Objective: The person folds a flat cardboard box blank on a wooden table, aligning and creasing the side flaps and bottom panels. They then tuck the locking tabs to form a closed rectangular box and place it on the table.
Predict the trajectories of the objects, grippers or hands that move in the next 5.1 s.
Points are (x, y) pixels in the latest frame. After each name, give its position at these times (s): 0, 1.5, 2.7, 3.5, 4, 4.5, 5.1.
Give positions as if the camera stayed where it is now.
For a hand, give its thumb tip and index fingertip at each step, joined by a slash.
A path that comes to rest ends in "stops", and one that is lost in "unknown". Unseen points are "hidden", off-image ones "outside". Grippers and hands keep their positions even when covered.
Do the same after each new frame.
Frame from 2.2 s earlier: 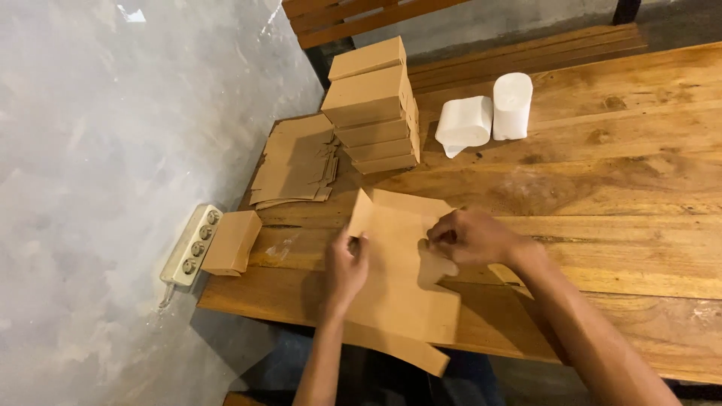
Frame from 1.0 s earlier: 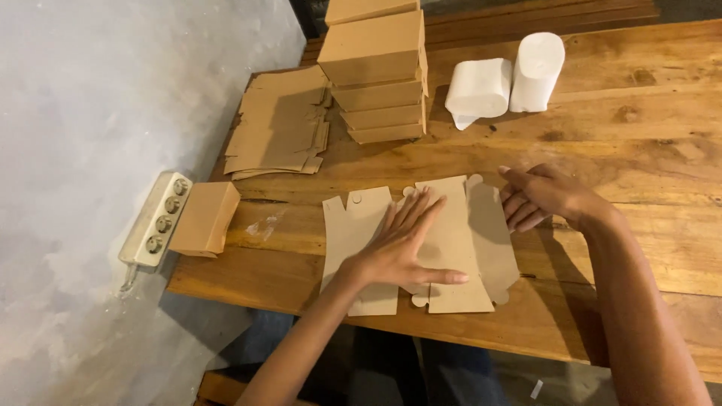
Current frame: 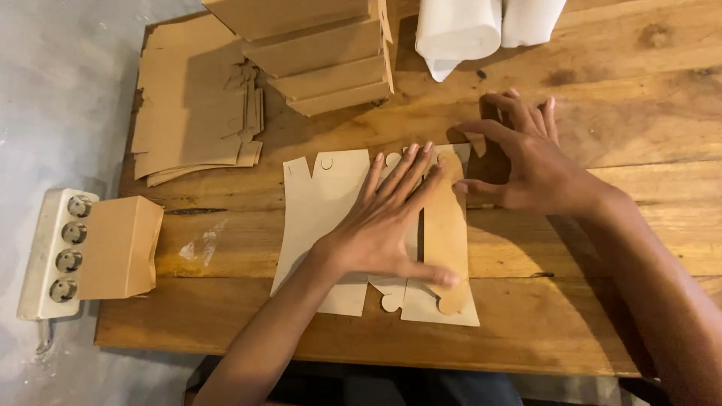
left hand: (452, 282)/(444, 159) (448, 300)/(445, 164) stops
right hand: (458, 197)/(454, 132) (455, 188)/(466, 102) (452, 258)/(445, 128) (454, 214)/(475, 101) (451, 260)/(455, 122) (453, 266)/(443, 131) (452, 191)/(474, 103)

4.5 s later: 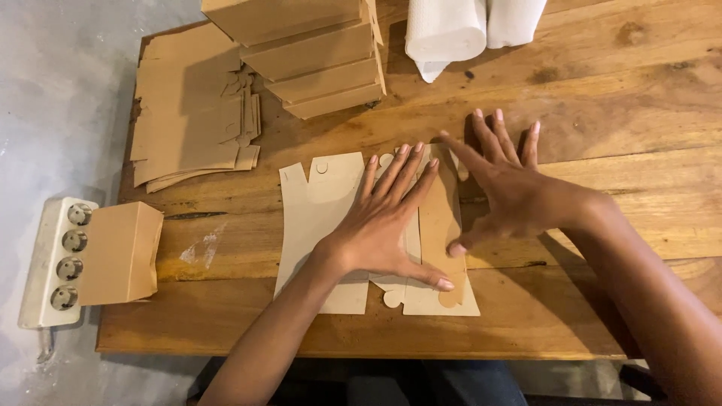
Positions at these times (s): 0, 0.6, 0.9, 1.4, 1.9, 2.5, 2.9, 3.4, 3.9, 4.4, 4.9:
flat cardboard box blank: (387, 230) (386, 230) (385, 231) (386, 231) (385, 233) (374, 216) (375, 223) (393, 251) (373, 237) (381, 228) (381, 228)
left hand: (447, 291)/(438, 159) (446, 290)/(438, 161) (446, 293)/(436, 160) (447, 292)/(438, 159) (438, 289)/(413, 144) (294, 176)/(375, 148) (174, 104)/(275, 107) (431, 246)/(420, 209) (433, 258)/(420, 206) (429, 269)/(431, 171) unknown
right hand: (449, 259)/(434, 129) (445, 186)/(463, 102) (448, 204)/(461, 107) (450, 260)/(443, 127) (453, 215)/(423, 140) (508, 159)/(508, 149) (501, 199)/(506, 216) (491, 192)/(500, 216) (460, 192)/(440, 200) (447, 182)/(455, 130) (439, 240)/(440, 119)

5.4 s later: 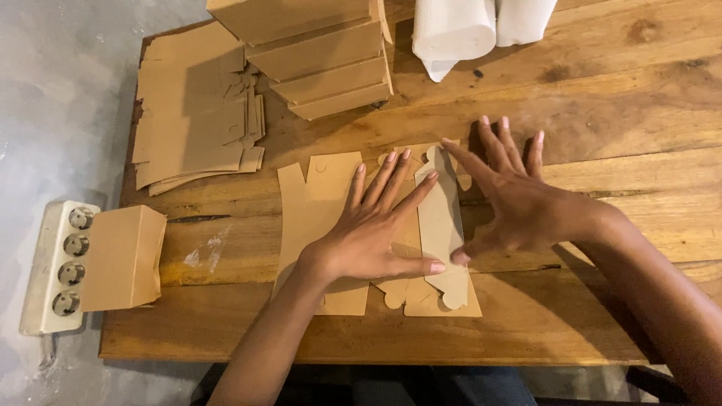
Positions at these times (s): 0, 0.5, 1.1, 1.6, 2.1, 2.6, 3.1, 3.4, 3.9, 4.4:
flat cardboard box blank: (388, 232) (387, 232) (387, 231) (387, 233) (387, 233) (387, 233) (388, 233) (387, 234) (385, 235) (410, 241)
left hand: (441, 272)/(437, 171) (442, 273)/(437, 172) (441, 273)/(435, 171) (442, 273)/(435, 170) (443, 272)/(437, 170) (441, 274)/(435, 170) (441, 274)/(435, 169) (442, 275)/(436, 172) (425, 262)/(395, 143) (304, 181)/(359, 148)
right hand: (455, 266)/(438, 133) (457, 189)/(470, 101) (457, 235)/(460, 118) (453, 265)/(442, 134) (446, 206)/(459, 115) (451, 202)/(464, 113) (453, 264)/(443, 134) (452, 275)/(435, 146) (463, 216)/(409, 174) (536, 220)/(532, 198)

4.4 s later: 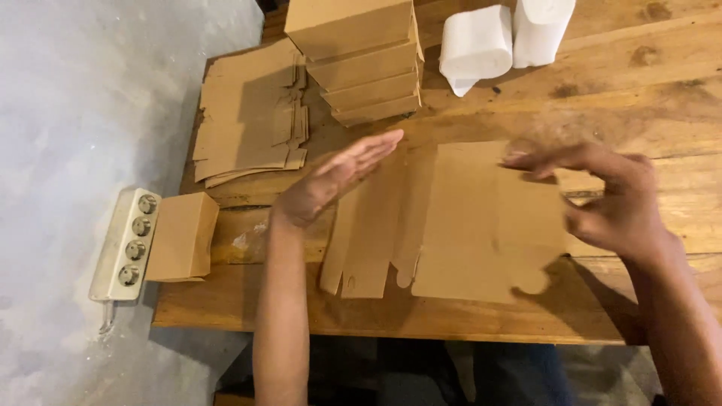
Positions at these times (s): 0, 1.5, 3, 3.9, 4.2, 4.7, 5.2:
flat cardboard box blank: (434, 220) (451, 211) (463, 204) (458, 205) stops
left hand: (354, 158)/(395, 140) (496, 261)/(475, 211) (510, 280)/(489, 183) stops
right hand: (542, 202)/(538, 182) (504, 308)/(508, 280) (525, 276)/(552, 179) (517, 262)/(545, 183) (524, 276)/(539, 186) (533, 296)/(537, 191) (520, 266)/(541, 187)

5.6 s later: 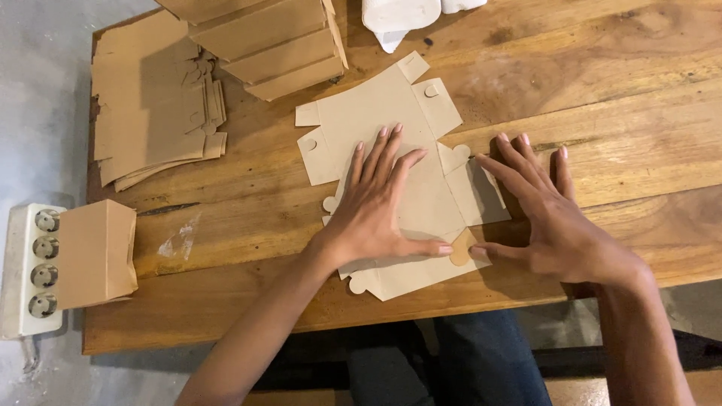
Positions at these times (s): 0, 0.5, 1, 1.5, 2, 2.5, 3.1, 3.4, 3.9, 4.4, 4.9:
flat cardboard box blank: (396, 180) (390, 187) (387, 185) (385, 184) (383, 182) (383, 183) (384, 184) (384, 183) (383, 184) (385, 183) (387, 193)
left hand: (446, 254)/(424, 151) (342, 278)/(377, 170) (369, 277)/(376, 163) (384, 273)/(377, 159) (385, 304)/(387, 165) (381, 279)/(385, 166) (384, 274)/(387, 163) (384, 294)/(391, 167) (384, 282)/(392, 168) (380, 266)/(392, 166) (385, 295)/(396, 196)
right hand: (474, 256)/(475, 156) (482, 255)/(460, 183) (432, 268)/(386, 222) (392, 269)/(379, 222) (391, 268)/(377, 223) (392, 268)/(378, 223) (391, 269)/(379, 223) (393, 268)/(378, 222) (391, 268)/(378, 222) (399, 269)/(381, 224) (513, 263)/(469, 229)

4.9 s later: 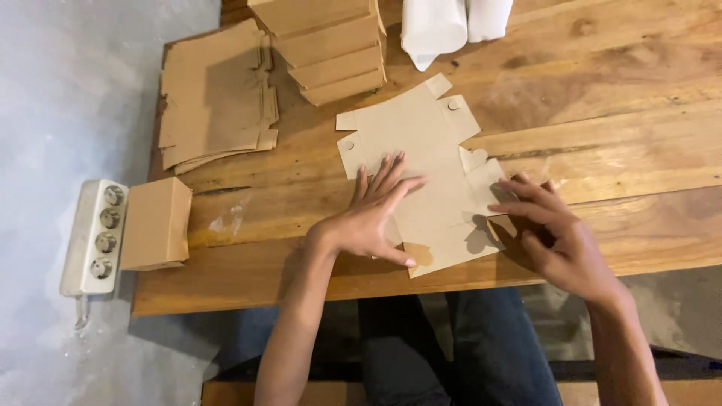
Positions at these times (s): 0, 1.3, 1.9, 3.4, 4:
left hand: (412, 270)/(426, 186) (404, 248)/(390, 256) (425, 256)/(399, 228) (486, 285)/(457, 227) (486, 285)/(457, 227)
right hand: (526, 241)/(490, 211) (507, 237)/(513, 236) (474, 255)/(477, 248) (474, 218)/(483, 168) (473, 244)/(478, 172)

